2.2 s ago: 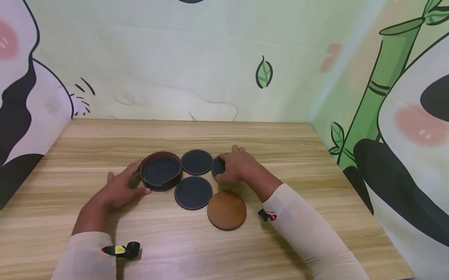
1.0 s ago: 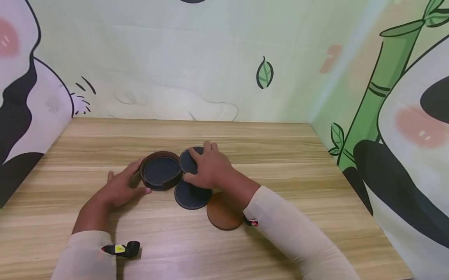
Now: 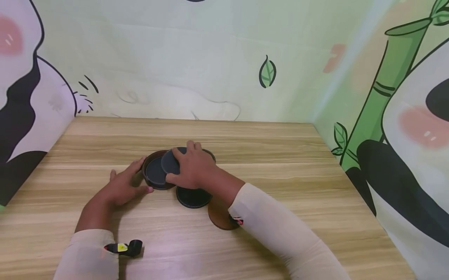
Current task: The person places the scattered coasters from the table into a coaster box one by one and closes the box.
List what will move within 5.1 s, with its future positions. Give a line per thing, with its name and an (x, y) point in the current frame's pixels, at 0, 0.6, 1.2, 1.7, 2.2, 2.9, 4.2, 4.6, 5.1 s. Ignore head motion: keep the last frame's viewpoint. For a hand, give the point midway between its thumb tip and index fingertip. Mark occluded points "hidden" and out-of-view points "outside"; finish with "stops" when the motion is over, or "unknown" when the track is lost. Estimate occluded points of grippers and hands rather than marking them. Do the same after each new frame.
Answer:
black round coaster: (177, 161) (166, 164) (162, 165) stops
right hand: (173, 159) (163, 162) (158, 163) (163, 160) (178, 147) (191, 149) (191, 161) stops

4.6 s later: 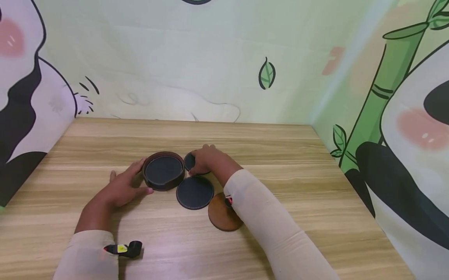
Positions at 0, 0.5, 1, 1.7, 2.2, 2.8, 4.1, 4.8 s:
black round coaster: (198, 163) (198, 162) (198, 160) (198, 155) (198, 150) (189, 148) (162, 164) (162, 166)
right hand: (191, 162) (191, 162) (192, 160) (192, 154) (191, 149) (184, 146) (160, 164) (158, 164)

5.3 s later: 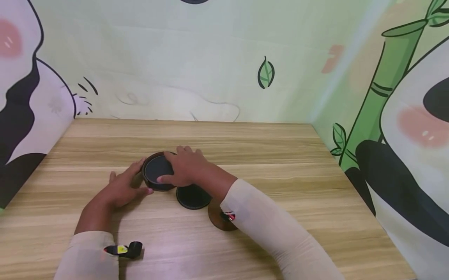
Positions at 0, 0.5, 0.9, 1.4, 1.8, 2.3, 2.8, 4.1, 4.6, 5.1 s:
right hand: (165, 164) (177, 168) (185, 176) (189, 193) (190, 189) (187, 191) (187, 191) (187, 189) (188, 190) (188, 185)

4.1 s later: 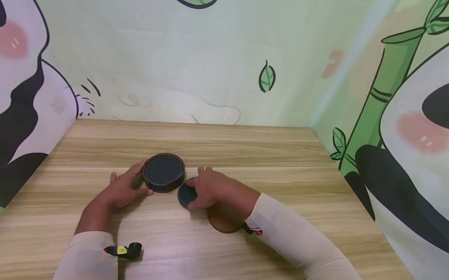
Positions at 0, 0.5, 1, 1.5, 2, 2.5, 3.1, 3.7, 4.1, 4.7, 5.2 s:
black round coaster: (194, 194) (196, 193) (196, 189) (187, 181) (178, 169) (173, 164) (167, 166) (162, 168) stops
right hand: (187, 191) (188, 191) (188, 187) (181, 179) (174, 168) (169, 163) (165, 167) (159, 167) (158, 166) (164, 157) (167, 161)

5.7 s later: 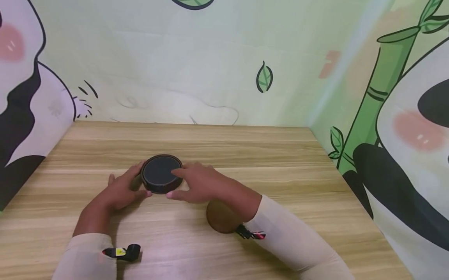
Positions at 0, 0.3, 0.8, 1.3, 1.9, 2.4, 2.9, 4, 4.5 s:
brown round box lid: (225, 213) (225, 213) (225, 213) (225, 213) (227, 214) (227, 213) (226, 214) (224, 198) (221, 190)
right hand: (173, 180) (188, 187) (210, 192) (219, 203) (218, 215) (220, 214) (219, 215) (218, 197) (214, 189)

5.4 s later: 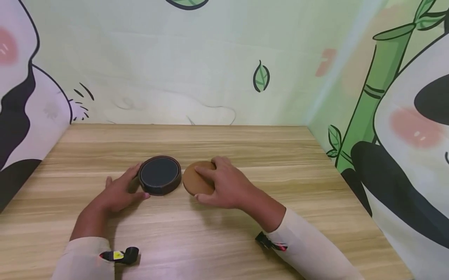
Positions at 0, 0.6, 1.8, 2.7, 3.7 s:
brown round box lid: (201, 179) (184, 169) (158, 170) stops
right hand: (195, 178) (180, 170) (158, 170) stops

